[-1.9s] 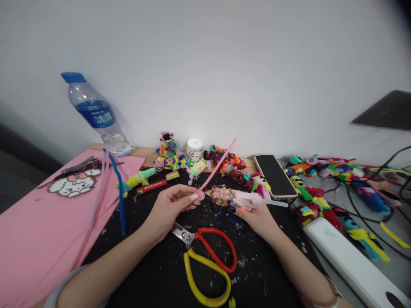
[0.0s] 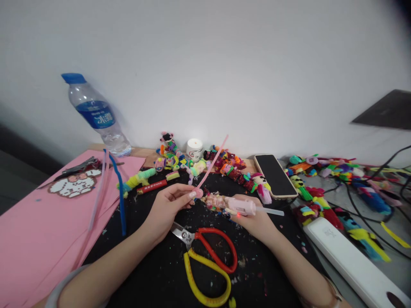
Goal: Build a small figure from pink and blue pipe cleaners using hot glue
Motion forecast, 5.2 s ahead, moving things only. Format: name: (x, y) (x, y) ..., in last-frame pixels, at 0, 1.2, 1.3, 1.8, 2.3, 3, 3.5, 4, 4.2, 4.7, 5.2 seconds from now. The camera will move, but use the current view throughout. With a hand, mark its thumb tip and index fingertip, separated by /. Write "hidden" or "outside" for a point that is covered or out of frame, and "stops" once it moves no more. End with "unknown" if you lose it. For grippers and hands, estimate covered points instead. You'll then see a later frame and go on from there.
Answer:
pink pipe cleaner with coiled end: (208, 172) (239, 200) (240, 201) (243, 205) (242, 216) (235, 226) (242, 227) (239, 227) (240, 226) stops
pink hot glue gun: (232, 205) (221, 195) stops
left hand: (196, 193)/(196, 190) (213, 220)/(211, 218) (213, 219)/(211, 218) (206, 209)/(205, 204) (203, 204)/(201, 201) (203, 204)/(201, 201) (207, 210)/(205, 206) (208, 212)/(205, 210) stops
right hand: (227, 212)/(230, 210) (230, 205)/(228, 211) (231, 205)/(229, 209) (231, 207)/(228, 210) (228, 211)/(225, 217) (222, 219)/(211, 220) (224, 218)/(216, 222) (222, 216)/(210, 219) (220, 216)/(209, 219) (219, 216)/(210, 217) (220, 217)/(213, 219)

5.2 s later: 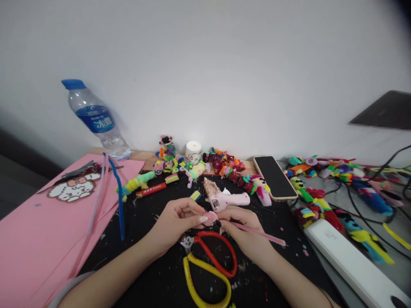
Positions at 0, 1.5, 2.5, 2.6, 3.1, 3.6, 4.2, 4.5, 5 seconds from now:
pink pipe cleaner with coiled end: (242, 228) (244, 229) (255, 221) (255, 221) (249, 227) (240, 240) (237, 250) (240, 248) (237, 251)
small yellow, blue and lilac pipe cleaner piece: (195, 196) (195, 196) (195, 198) (194, 199) (194, 200) (207, 215) stops
left hand: (208, 218)/(203, 216) (211, 219)/(207, 210) (194, 198)/(189, 190) (192, 196)/(188, 192) (193, 203)/(197, 193) (204, 218)/(210, 204) stops
right hand: (219, 220)/(212, 222) (217, 221)/(213, 227) (229, 208)/(225, 213) (229, 208)/(225, 212) (225, 211)/(221, 218) (225, 217)/(216, 211) (222, 220)/(215, 215) (224, 218)/(218, 214) (220, 221)/(215, 216)

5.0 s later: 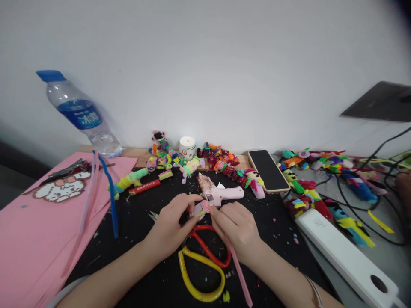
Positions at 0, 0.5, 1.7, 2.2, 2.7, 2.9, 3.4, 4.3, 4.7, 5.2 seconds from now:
pink pipe cleaner with coiled end: (229, 243) (228, 249) (225, 246) (228, 242) (225, 249) (226, 245) (231, 237) (238, 236) (233, 237) (232, 237)
left hand: (196, 213)/(202, 200) (198, 215)/(206, 213) (201, 219)/(196, 214) (200, 215)/(199, 209) (201, 210)/(200, 205) (201, 206)/(199, 203) (201, 206)/(199, 203) (203, 214)/(199, 202) (203, 213)/(198, 202) (202, 213)/(197, 199)
right hand: (213, 215)/(209, 210) (212, 221)/(206, 216) (210, 219)/(206, 213) (214, 212)/(210, 211) (210, 218)/(205, 212) (210, 216)/(205, 211) (215, 214)/(211, 209) (222, 210)/(216, 216) (218, 212)/(212, 215) (216, 213)/(210, 215)

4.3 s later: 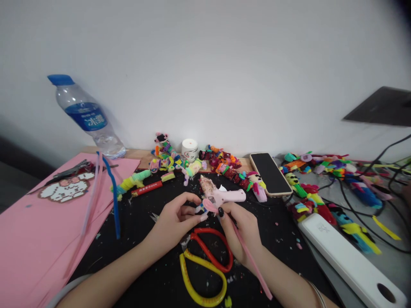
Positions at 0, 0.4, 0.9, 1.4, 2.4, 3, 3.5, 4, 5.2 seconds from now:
pink pipe cleaner with coiled end: (240, 240) (236, 240) (234, 241) (233, 241) (237, 232) (209, 214) stops
pink hot glue gun: (216, 194) (216, 194) (216, 194) (216, 194) (216, 194) (216, 194) (221, 196) (230, 195) (230, 196)
small yellow, blue and lilac pipe cleaner piece: (200, 209) (198, 209) (197, 207) (196, 203) (194, 195) (194, 196) (194, 196) (189, 192) (190, 194)
left hand: (206, 217)/(201, 205) (205, 216)/(200, 205) (204, 216)/(199, 201) (198, 204)/(203, 200) (196, 200)/(195, 193) (197, 201)/(195, 195) (194, 203)/(192, 194) (189, 196)/(189, 188) (190, 198)/(190, 191)
right hand: (225, 213)/(218, 219) (220, 214)/(214, 218) (219, 215)/(212, 217) (217, 216)/(212, 219) (221, 210)/(215, 209) (227, 206)/(216, 198) (230, 202)/(225, 188) (227, 203)/(231, 200) (229, 204)/(233, 202)

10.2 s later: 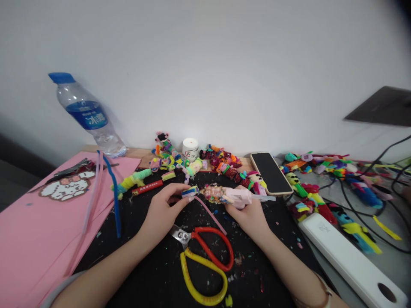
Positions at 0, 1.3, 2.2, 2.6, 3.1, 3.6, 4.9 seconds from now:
pink pipe cleaner with coiled end: (210, 213) (210, 213) (210, 213) (210, 213) (210, 213) (210, 213) (249, 223)
pink hot glue gun: (228, 196) (229, 196) (228, 197) (227, 198) (228, 194) (229, 190) (216, 195)
small yellow, blue and lilac pipe cleaner piece: (189, 192) (191, 196) (189, 194) (189, 194) (191, 194) (191, 191) (198, 200)
left hand: (191, 197)/(190, 189) (192, 199)/(193, 193) (190, 198)/(191, 191) (190, 197)/(191, 192) (191, 197)/(192, 192) (193, 197)/(191, 188) (198, 207)/(197, 197)
right hand: (229, 204)/(234, 203) (228, 203)/(232, 202) (227, 204)/(233, 203) (227, 205)/(232, 204) (228, 201)/(231, 201) (231, 195)/(227, 187) (234, 202)/(229, 207)

